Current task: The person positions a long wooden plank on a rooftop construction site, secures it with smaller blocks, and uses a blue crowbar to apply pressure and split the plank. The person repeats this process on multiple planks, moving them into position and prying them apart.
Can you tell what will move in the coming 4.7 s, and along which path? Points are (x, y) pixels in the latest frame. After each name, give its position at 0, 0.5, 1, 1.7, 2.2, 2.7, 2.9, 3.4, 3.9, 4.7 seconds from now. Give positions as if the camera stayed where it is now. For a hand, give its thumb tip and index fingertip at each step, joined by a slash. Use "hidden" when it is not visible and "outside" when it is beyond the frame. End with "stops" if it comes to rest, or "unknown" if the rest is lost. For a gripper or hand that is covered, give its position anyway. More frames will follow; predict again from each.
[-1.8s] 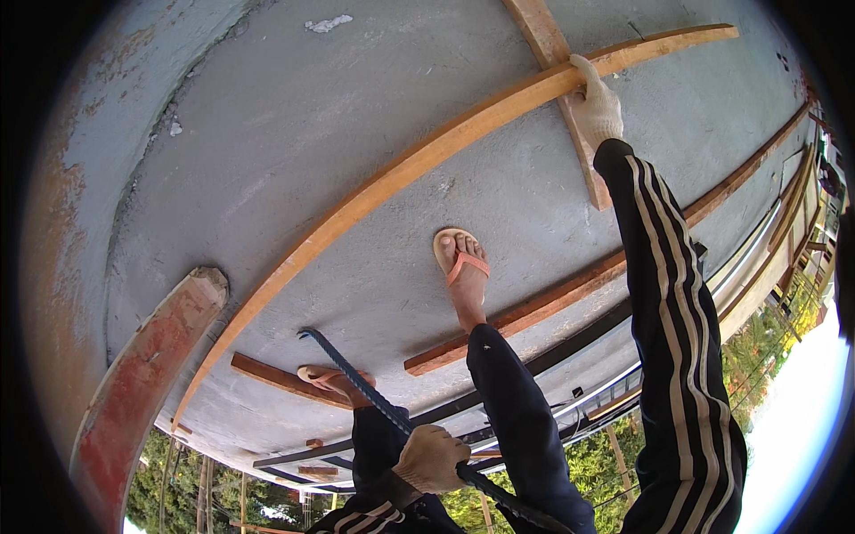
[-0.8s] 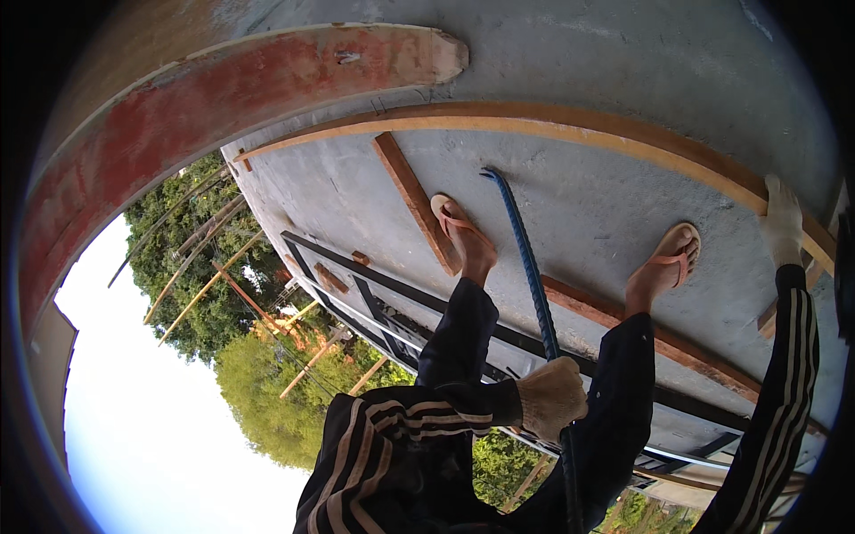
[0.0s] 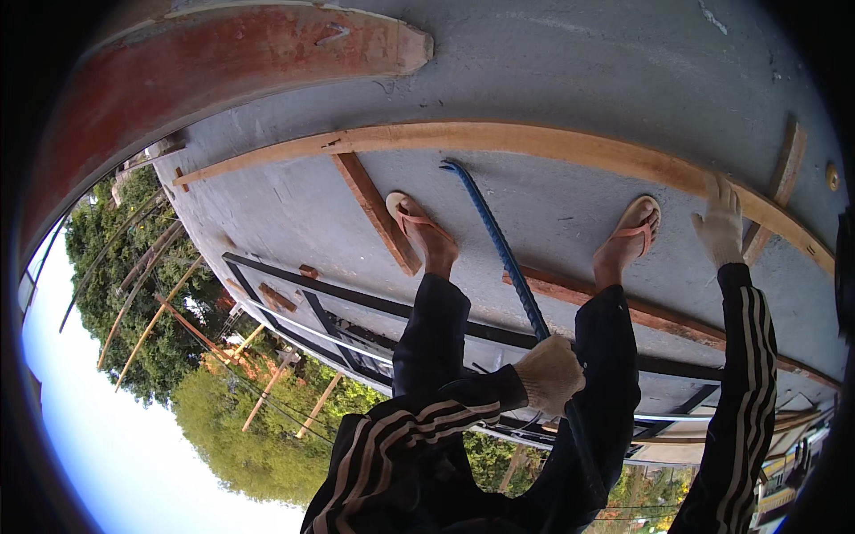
blue crowbar: (538, 324) (547, 359) (532, 363) (460, 238) (400, 240) (342, 216) (332, 216) (348, 204) (481, 130) (512, 151)
short cement-stained wooden block: (375, 210) (375, 210) (375, 210) (380, 180) (379, 221) (399, 188) (400, 192) (393, 188) (400, 171) (413, 156)
left hand: (555, 406)/(558, 388) (569, 432)/(572, 406) (487, 399)/(465, 345) (418, 225)/(413, 226) (414, 289)/(405, 279) (425, 215)/(415, 201) (427, 216)/(414, 201) (426, 206)/(399, 193) (429, 197)/(400, 186) (433, 196)/(403, 190)
right hand: (700, 217)/(707, 175) (549, 444)/(590, 378) (520, 448)/(564, 409) (403, 458)/(444, 440) (339, 452)/(381, 419) (290, 358)/(329, 304) (282, 329)/(319, 275) (310, 321)/(346, 251) (549, 259)/(575, 217) (633, 275)/(630, 236)

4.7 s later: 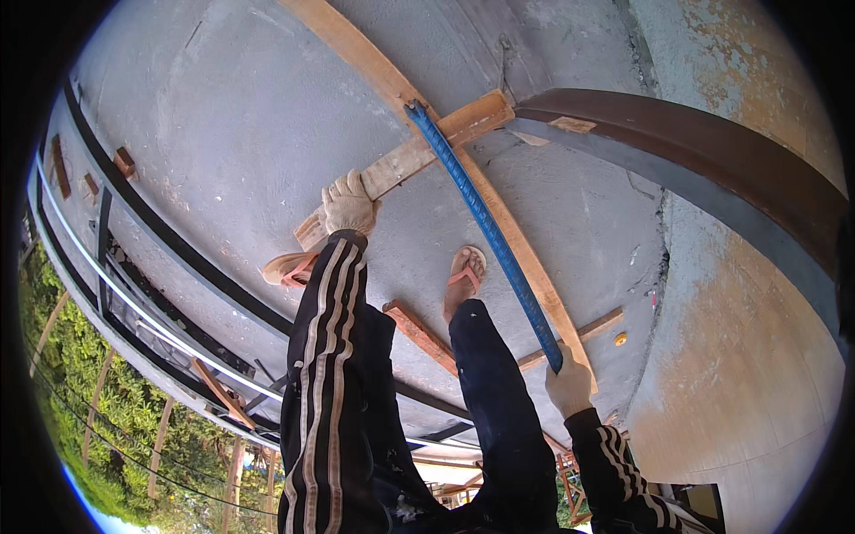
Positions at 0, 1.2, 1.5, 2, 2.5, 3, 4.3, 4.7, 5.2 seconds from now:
blue crowbar: (494, 238) (459, 256) (460, 247) (500, 270) (483, 259) (481, 236) (456, 201) (424, 265) (399, 313)
left hand: (376, 201)/(351, 170) (407, 175)/(434, 183) (405, 167)/(444, 184) (470, 188)/(482, 189) (449, 184)/(459, 184) (473, 200)/(473, 208) (469, 205)/(466, 211) (440, 277)/(446, 274) (252, 177)/(267, 175)
right hand: (551, 365)/(557, 346) (522, 365)/(529, 354) (500, 375)/(508, 363) (529, 447)/(539, 433) (521, 429)/(528, 409) (518, 346)/(526, 347) (533, 292)/(536, 284) (484, 349)/(493, 345) (454, 383)/(465, 381)

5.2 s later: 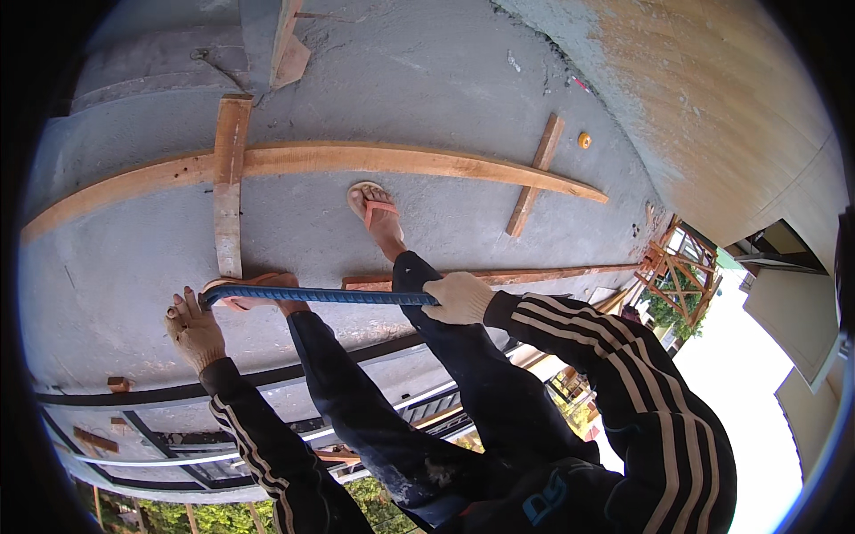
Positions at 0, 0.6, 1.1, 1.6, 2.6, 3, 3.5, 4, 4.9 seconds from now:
blue crowbar: (334, 295) (402, 234) (462, 263) (462, 385) (538, 318) (563, 320) (620, 275) (585, 226) (576, 198)
short cement-stained wooden block: (228, 184) (229, 192) (229, 213) (239, 459) (630, 83) (663, 128) (637, 151) (565, 155) (563, 173)
left hand: (166, 311)/(174, 300) (235, 260)/(205, 276) (247, 246)/(226, 245) (237, 451)/(242, 442) (578, 109)/(554, 97) (663, 118)/(650, 99) (648, 127)/(638, 119) (554, 141)/(550, 145) (547, 151)/(549, 160)
right hand: (428, 310)/(439, 298) (486, 292)/(500, 286) (506, 344)/(517, 346) (455, 424)/(457, 423) (510, 350)/(492, 351) (551, 345)/(534, 346) (651, 285)/(631, 289) (618, 244)/(597, 244) (618, 212)/(596, 207)

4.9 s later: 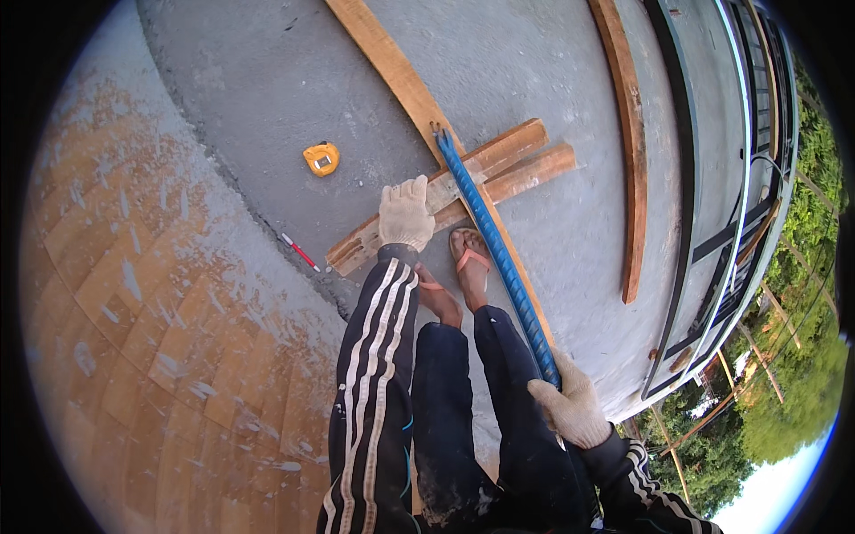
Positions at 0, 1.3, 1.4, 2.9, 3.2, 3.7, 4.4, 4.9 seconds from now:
blue crowbar: (508, 267) (497, 283) (496, 285) (498, 266) (497, 255) (481, 249) (555, 323) (550, 360)
metal nail: hidden hidden hidden hidden hidden hidden (532, 209) (573, 213)
left hand: (425, 209)/(422, 178) (513, 255)/(504, 263) (511, 257)/(495, 255) (510, 238)/(507, 247) (507, 233)/(507, 242) (505, 241)/(499, 245) (574, 240)/(582, 239) (488, 245)/(460, 223)
right hand: (536, 388)/(539, 359) (539, 434)/(551, 420) (535, 433)/(544, 423) (548, 382)/(550, 378) (546, 362)/(547, 357) (526, 347)/(530, 345) (536, 389)/(538, 393) (547, 416)/(552, 416)

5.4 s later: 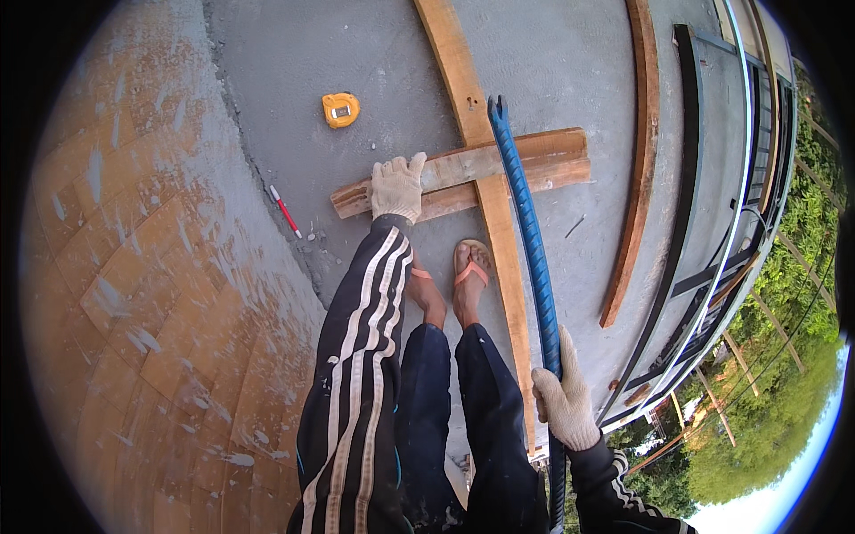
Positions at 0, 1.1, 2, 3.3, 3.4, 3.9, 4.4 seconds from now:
blue crowbar: (541, 280) (526, 289) (523, 313) (517, 308) (536, 332) (534, 352) (507, 347)
short cement-stained wooden block: (457, 168) (456, 197) (471, 154) stops
left hand: (414, 185)/(419, 156) (426, 218)/(432, 184) (469, 226)/(446, 199) (537, 256)/(547, 264) (551, 233)/(549, 251) (567, 259)/(561, 255) (572, 254)/(567, 250)
right hand: (539, 375)/(558, 330) (532, 358)/(549, 310) (538, 485)/(549, 471) (501, 390)/(500, 392) (496, 405)/(496, 406) (483, 429)/(479, 434) (486, 429)/(484, 431)

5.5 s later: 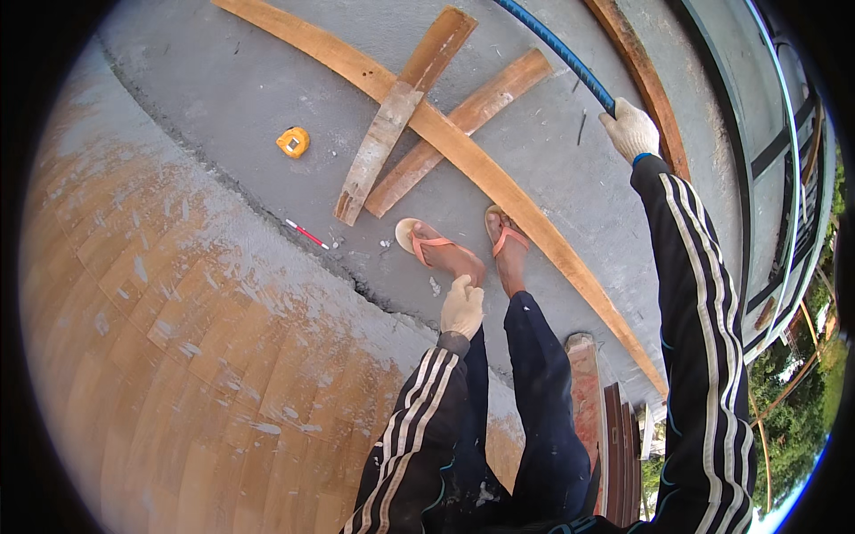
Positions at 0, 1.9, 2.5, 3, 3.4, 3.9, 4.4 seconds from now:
long wooden plank: (505, 191) (565, 172) (569, 497) hidden hidden hidden hidden
blue crowbar: (572, 60) (566, 86) stops
left hand: (478, 290)/(467, 279) (498, 361)/(480, 326) (626, 460)/(607, 431) unknown
right hand: (604, 115)/(614, 115) (638, 374)/(666, 355) (659, 488)/(676, 466) (706, 410)/(688, 416) (725, 383)/(706, 377) (822, 282)/(795, 223) (830, 328)/(750, 260)

